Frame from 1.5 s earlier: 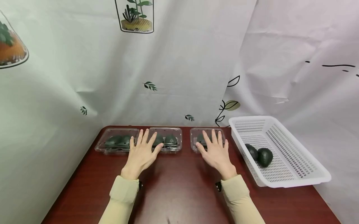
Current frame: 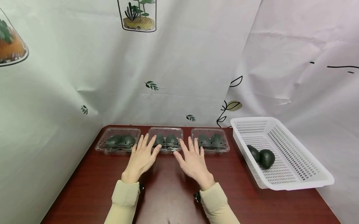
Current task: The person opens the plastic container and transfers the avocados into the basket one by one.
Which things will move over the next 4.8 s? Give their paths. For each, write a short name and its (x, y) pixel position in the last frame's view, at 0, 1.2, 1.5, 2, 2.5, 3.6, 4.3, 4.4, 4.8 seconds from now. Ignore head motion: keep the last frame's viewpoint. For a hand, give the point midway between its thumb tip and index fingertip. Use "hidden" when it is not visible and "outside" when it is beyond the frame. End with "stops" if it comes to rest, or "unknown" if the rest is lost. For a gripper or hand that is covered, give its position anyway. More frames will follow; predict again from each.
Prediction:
left hand: (155, 142) (193, 138) (191, 138) (192, 149) stops
right hand: (175, 147) (200, 139) (202, 138) (200, 144) (198, 152) (195, 152) (194, 147) stops

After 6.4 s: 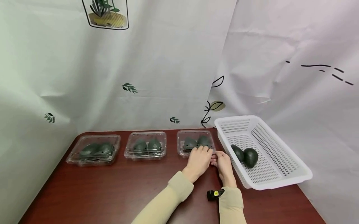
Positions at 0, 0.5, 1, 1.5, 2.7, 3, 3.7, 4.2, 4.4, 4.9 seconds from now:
left hand: (209, 156) (211, 156) (211, 154) (212, 154) (206, 148) (184, 141) (177, 143) (177, 145) (177, 147) (176, 148)
right hand: (213, 154) (212, 153) (210, 154) (210, 154) (210, 143) (200, 145) (197, 142) (196, 134) (195, 128) (191, 115)

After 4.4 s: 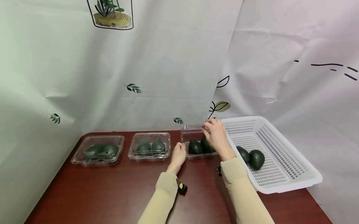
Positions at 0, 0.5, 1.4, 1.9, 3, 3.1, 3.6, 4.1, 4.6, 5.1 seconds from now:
right hand: (199, 129) (195, 115) (196, 110) (194, 111) (197, 140) (196, 141) (192, 144) (192, 147) stops

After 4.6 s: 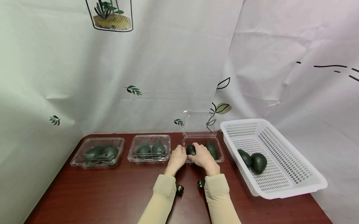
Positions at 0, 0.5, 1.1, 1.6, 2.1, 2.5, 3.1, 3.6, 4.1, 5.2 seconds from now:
dark green avocado: (193, 151) (193, 149) (204, 135) (211, 132) (243, 116) (251, 117) (245, 134) (242, 140) (242, 143) (243, 143)
right hand: (188, 151) (190, 149) (201, 136) (208, 132) (241, 116) (249, 117) (244, 136) (242, 142) (242, 146) (242, 121)

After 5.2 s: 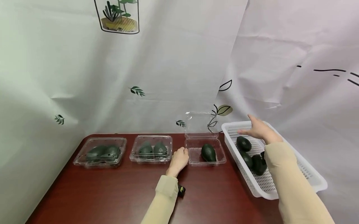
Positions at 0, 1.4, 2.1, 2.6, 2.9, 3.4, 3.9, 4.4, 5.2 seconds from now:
dark green avocado: (208, 153) (208, 153) (205, 152) (205, 146) (205, 142) (209, 132) (230, 122) (246, 130) (257, 140)
right hand: (243, 123) (208, 146) (199, 153) (199, 146) (199, 143) (203, 132) (225, 122) (243, 129) (252, 142)

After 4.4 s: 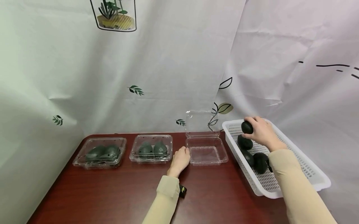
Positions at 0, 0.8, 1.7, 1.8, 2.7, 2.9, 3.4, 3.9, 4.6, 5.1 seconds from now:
dark green avocado: (247, 128) (258, 137) (258, 144) (261, 145) (263, 151) stops
left hand: (186, 153) (186, 153) (186, 153) (186, 152) (185, 152) (185, 151) (188, 148) (182, 145) (146, 145) (128, 147)
right hand: (244, 127) (253, 140) (254, 144) (255, 140) (232, 116) (228, 117) (213, 124) (201, 131) (182, 137) (171, 141)

